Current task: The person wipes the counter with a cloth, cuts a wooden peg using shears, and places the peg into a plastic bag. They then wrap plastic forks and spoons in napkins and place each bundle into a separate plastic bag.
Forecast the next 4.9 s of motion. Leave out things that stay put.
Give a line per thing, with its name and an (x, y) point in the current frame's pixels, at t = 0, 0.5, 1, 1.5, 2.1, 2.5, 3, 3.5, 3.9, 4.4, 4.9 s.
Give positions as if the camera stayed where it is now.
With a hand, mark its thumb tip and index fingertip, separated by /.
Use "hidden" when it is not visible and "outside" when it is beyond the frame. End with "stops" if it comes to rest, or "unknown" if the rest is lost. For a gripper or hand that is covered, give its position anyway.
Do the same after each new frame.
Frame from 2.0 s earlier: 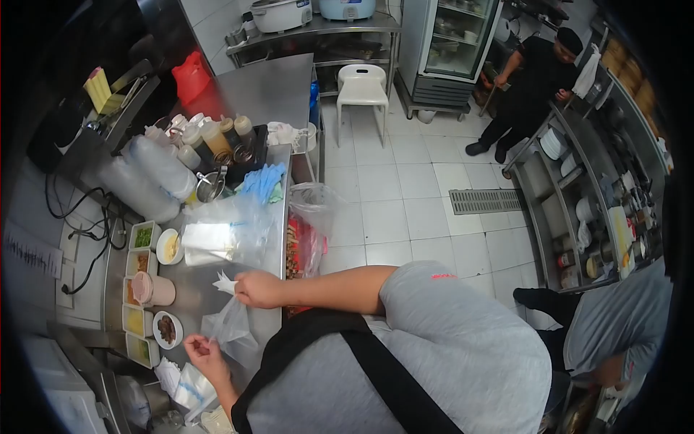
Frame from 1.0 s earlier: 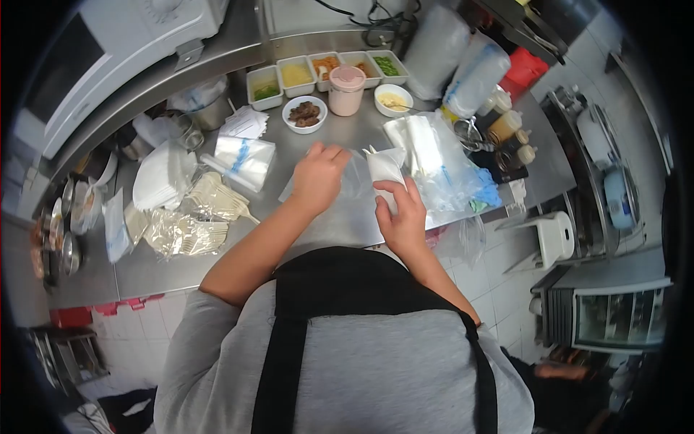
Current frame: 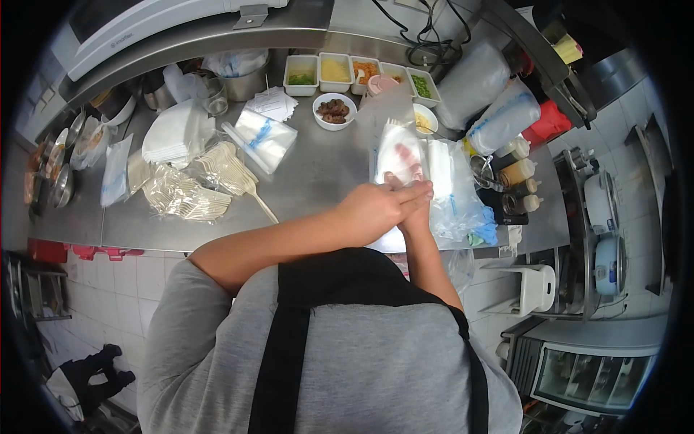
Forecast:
napkin-wrapped cutlery bundle: (397, 158) (354, 203) (342, 214) (332, 204) (377, 211) (431, 178) (408, 174) stops
clear plastic bag: (393, 141) (369, 201) (355, 205) (352, 197) (396, 206) (442, 182) (426, 184) stops
cream plastic fork: (260, 203) (260, 203) (260, 203) (260, 203) (260, 203) (260, 203) (260, 203) (271, 184) (301, 201) (321, 203) (314, 190)
cream plastic spoon: hidden hidden hidden hidden hidden hidden hidden hidden (229, 200) (262, 199) (312, 201)
cream plastic spoon: hidden hidden hidden hidden hidden hidden hidden hidden hidden (255, 212) (237, 202)
left hand: (392, 211)/(425, 194) (373, 180)/(386, 149) (333, 176)/(335, 176) (324, 180)/(327, 176) (375, 175)/(380, 170) (343, 179)/(342, 164) (239, 200)/(236, 196) (217, 196)/(219, 192) (227, 200)/(229, 199) (261, 204)/(268, 198) (321, 235)/(325, 229)
right hand: (387, 178)/(397, 152) (361, 210)/(359, 190) (360, 227)/(350, 223) (354, 236)/(348, 204) (402, 201)/(403, 186) (464, 152)/(464, 145) (252, 160)/(252, 158) (296, 193)/(299, 190) (322, 207)/(322, 199) (340, 209)/(339, 203) (333, 196)/(333, 189)

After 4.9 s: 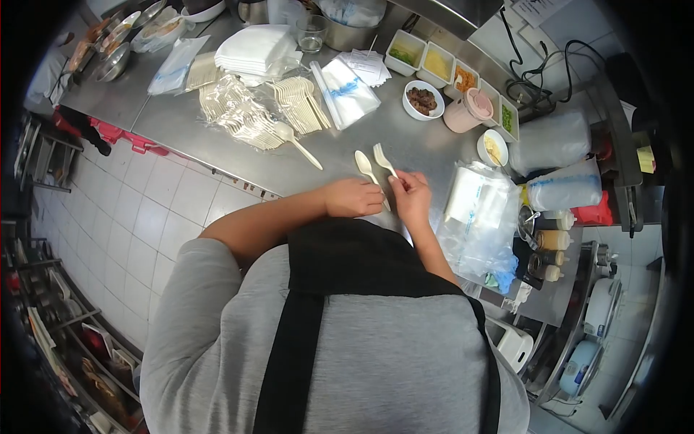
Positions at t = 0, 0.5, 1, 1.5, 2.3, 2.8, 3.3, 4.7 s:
cream plastic fork: (389, 167) (371, 174) (380, 173) (384, 173) (388, 160) hidden hidden hidden
cream plastic spoon: (371, 175) (369, 170) (378, 171) (381, 171) (386, 159) hidden hidden hidden
white paper napkin: hidden (259, 44) (259, 43) (262, 41) (374, 160) (383, 151) (390, 154) (406, 162)
clear plastic bag: hidden hidden hidden hidden hidden hidden (348, 88) (284, 102)
left hand: (365, 211)/(371, 208) (257, 62)/(263, 52) (244, 62)/(250, 52) (247, 49)/(247, 44) (352, 187)/(363, 181) (372, 166)/(377, 161) (377, 139)/(382, 133) (254, 100)/(256, 104)
right hand: (393, 180)/(395, 173) (372, 185)/(377, 175) (382, 184)/(387, 177) (387, 185)/(392, 178) (393, 173)/(398, 166) (386, 174)/(393, 161) (402, 157)/(410, 150) (411, 165)/(406, 155)

